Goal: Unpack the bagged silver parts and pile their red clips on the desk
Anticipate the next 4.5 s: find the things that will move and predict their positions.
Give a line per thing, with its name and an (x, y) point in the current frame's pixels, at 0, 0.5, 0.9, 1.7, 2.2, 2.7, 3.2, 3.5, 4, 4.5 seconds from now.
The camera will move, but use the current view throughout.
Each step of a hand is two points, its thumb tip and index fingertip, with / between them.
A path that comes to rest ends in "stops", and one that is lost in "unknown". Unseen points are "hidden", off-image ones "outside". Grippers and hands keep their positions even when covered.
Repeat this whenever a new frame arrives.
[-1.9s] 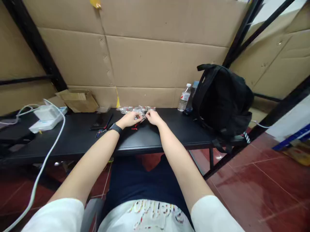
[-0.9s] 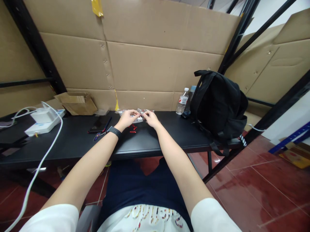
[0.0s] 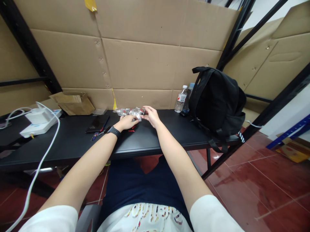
left hand: (139, 122)/(138, 122) (142, 125)/(142, 126) (142, 127)/(141, 125) (142, 126)/(142, 127) (140, 125)/(141, 125) unknown
right hand: (146, 108)/(143, 107) (143, 109)/(142, 108) (140, 113)/(140, 111) (138, 119)/(138, 117) (143, 123)/(143, 118) (143, 125)/(144, 121) (147, 123)/(147, 119) (144, 125)/(144, 121) (141, 124)/(143, 121) (143, 123)/(141, 121)

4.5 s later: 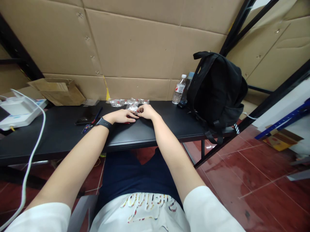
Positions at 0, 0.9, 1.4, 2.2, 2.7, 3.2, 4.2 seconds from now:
right hand: (138, 115)/(137, 112) (138, 116)/(137, 112) (140, 113)/(136, 110) (138, 119)/(136, 115) (141, 111)/(137, 104) (141, 107)/(140, 101) (143, 115)/(143, 111)

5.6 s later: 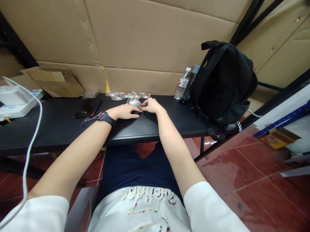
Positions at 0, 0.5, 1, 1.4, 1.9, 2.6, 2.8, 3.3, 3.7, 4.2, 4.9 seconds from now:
right hand: (142, 110)/(142, 107) (142, 110)/(141, 107) (142, 109)/(143, 107) (142, 108)/(143, 107) (142, 109)/(142, 106) (142, 106)/(142, 105) (142, 105)/(141, 104) (142, 105)/(140, 104) (141, 104)/(139, 103) (141, 106)/(140, 105) (142, 107)/(141, 106)

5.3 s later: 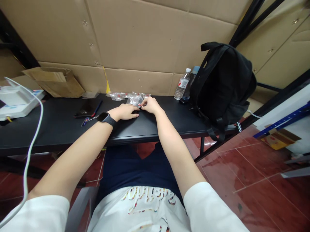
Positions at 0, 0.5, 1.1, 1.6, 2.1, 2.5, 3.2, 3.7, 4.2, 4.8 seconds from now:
left hand: (138, 115)/(140, 111) (139, 115)/(141, 111) (138, 115)/(141, 111) (139, 116)/(142, 112) (139, 116)/(142, 112) (139, 116)/(142, 112) (138, 115)/(140, 113) (139, 110)/(136, 109) (137, 109)/(135, 104) (142, 110)/(140, 104)
right hand: (143, 108)/(141, 106) (145, 108)/(141, 106) (141, 109)/(140, 107) (142, 109)/(142, 105) (143, 109)/(142, 106) (142, 110)/(142, 106) (143, 107)/(142, 104) (143, 109)/(142, 108) (142, 108)/(138, 106) (143, 101)/(141, 100)

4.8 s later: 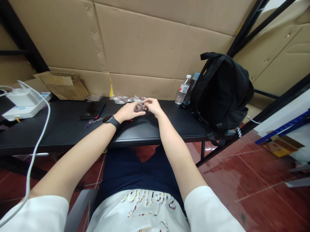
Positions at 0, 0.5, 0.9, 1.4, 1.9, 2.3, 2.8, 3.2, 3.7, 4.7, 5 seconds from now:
left hand: (144, 114)/(142, 108) (141, 115)/(140, 113) (140, 111)/(140, 112) (140, 112)/(140, 112) (139, 109)/(139, 109) (138, 109)/(136, 101) (137, 104)/(135, 98) (135, 100)/(131, 96) (138, 104)/(136, 104) (136, 102)/(134, 102) (136, 102)/(133, 102)
right hand: (145, 105)/(143, 104) (145, 107)/(142, 105) (145, 107)/(142, 106) (144, 108)/(141, 108) (145, 109)/(140, 105) (140, 112)/(137, 109) (140, 110)/(140, 108) (141, 103)/(142, 104) (140, 104)/(141, 104) (143, 101)/(142, 104) (143, 101)/(142, 105)

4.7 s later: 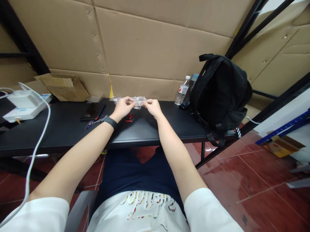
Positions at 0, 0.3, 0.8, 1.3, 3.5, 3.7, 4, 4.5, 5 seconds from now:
small clear plastic parts bag: (139, 102) (138, 103) (138, 103) (139, 103) (137, 106) (136, 104) (137, 104) (113, 97) hidden
left hand: (136, 103)/(134, 103) (135, 103)/(133, 103) (137, 105)/(133, 104) (137, 106)/(132, 102) (137, 110)/(137, 105) (136, 108)/(136, 103) (137, 108)/(136, 103) (115, 100)/(114, 96) (125, 105)/(127, 99)

